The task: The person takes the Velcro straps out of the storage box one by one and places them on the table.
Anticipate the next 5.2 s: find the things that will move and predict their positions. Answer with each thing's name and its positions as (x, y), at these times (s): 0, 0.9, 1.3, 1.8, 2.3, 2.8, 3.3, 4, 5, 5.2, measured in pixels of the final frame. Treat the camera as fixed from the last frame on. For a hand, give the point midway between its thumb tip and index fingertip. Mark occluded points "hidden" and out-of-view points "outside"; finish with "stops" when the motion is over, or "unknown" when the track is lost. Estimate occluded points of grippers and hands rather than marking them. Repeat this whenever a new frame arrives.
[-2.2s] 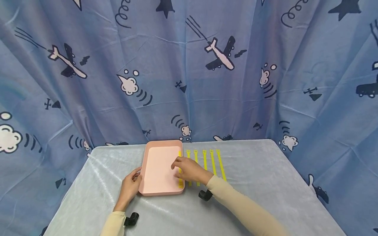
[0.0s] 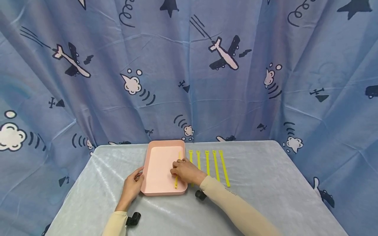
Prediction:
yellow Velcro strap: (178, 172) (179, 170) (180, 167) (186, 166) (190, 169) (195, 169) (204, 169) (216, 169) (227, 168) (230, 166)
right hand: (181, 174) (185, 170) (188, 167) (189, 166) (194, 162) (200, 158) (209, 157) (222, 158) (232, 156) (235, 154)

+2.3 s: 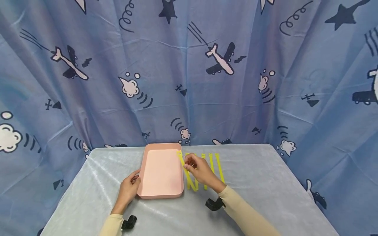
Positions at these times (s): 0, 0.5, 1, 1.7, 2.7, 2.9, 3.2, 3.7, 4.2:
yellow Velcro strap: (187, 170) (192, 171) (200, 171) (213, 171) (223, 170) (226, 168) stops
right hand: (190, 164) (197, 160) (205, 160) (218, 160) (228, 158) (231, 157) stops

